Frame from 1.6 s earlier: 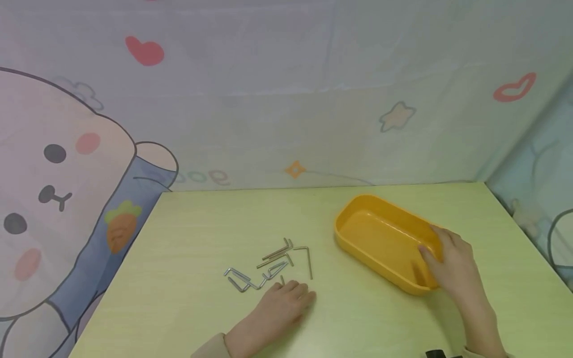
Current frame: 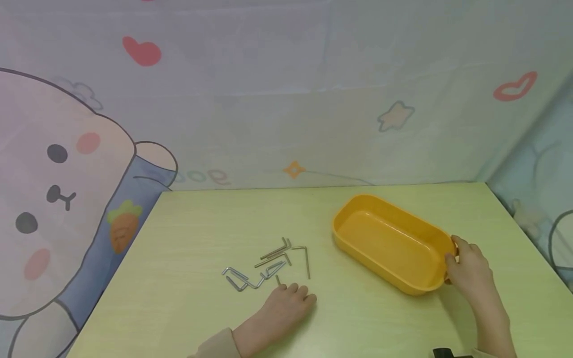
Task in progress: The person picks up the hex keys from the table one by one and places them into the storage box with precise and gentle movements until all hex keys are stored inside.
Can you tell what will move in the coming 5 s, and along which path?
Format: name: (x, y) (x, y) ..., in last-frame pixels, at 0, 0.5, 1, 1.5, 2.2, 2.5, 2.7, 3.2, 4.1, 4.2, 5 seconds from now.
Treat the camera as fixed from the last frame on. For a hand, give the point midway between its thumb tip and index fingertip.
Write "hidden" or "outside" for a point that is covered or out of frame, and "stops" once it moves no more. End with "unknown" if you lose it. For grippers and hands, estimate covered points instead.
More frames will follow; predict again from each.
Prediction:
brass-colored hex key: (279, 283) (285, 285) (288, 286) (298, 280) (318, 282) (328, 281) (335, 280) (352, 278) (379, 256) (383, 252) (379, 251)
left hand: (301, 296) (300, 297) (298, 296) (301, 288) (299, 279) (305, 275) (311, 269) (324, 257) (352, 240) (355, 239) (358, 229)

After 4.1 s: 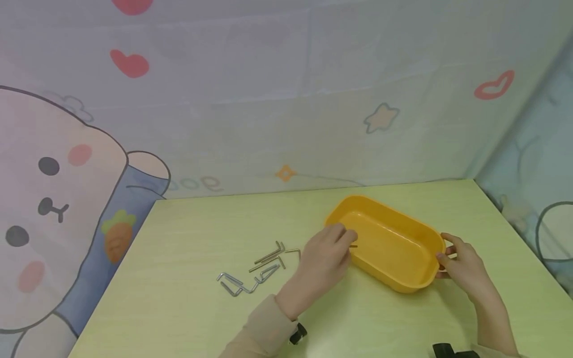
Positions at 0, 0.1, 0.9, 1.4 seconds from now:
left hand: (343, 240) (346, 239) (349, 229) (349, 229)

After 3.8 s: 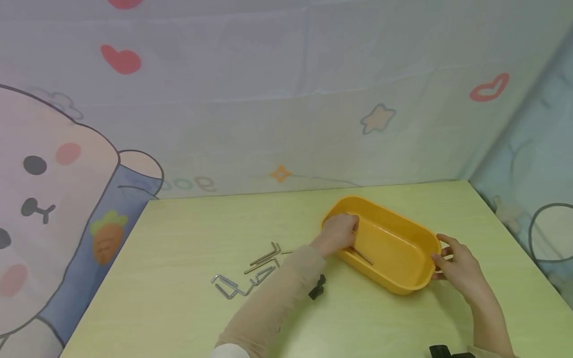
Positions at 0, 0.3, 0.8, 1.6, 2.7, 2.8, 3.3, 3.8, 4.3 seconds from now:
thin brass-colored hex key: (287, 252) (287, 252) (287, 252) (287, 252) (287, 252) (287, 252) (287, 252) (287, 252) (299, 279)
left hand: (345, 229) (351, 231) (349, 231) (332, 235) (310, 252) (308, 253) (301, 257) stops

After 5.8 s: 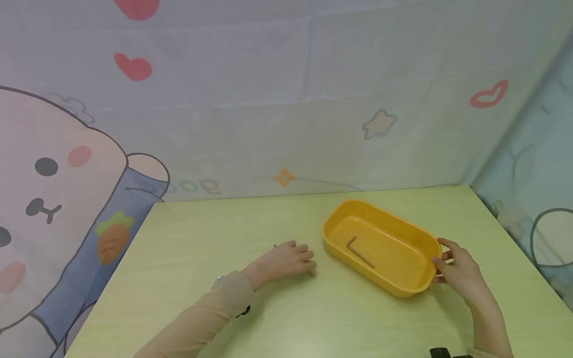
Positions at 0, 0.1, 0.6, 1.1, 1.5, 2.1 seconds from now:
thin brass-colored hex key: (311, 272) (311, 272) (319, 269) (333, 269) (348, 260) (372, 247)
left hand: (303, 260) (302, 260) (308, 259) (322, 258) (338, 252) (358, 238)

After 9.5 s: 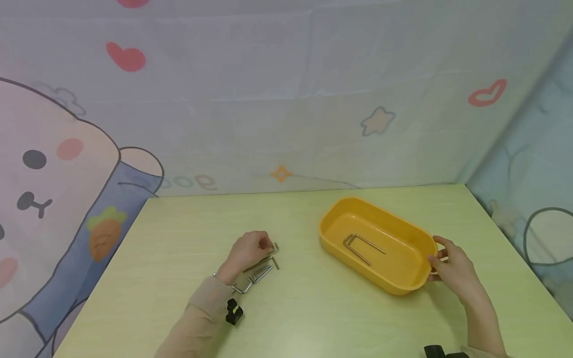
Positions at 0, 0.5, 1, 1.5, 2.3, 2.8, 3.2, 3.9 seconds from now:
short brass-colored hex key: (270, 250) (270, 250) (271, 249) (271, 246) (289, 234) (307, 231) (325, 230) hidden
left hand: (269, 245) (266, 246) (266, 249) (266, 248) (280, 237) (298, 232) (315, 229) unknown

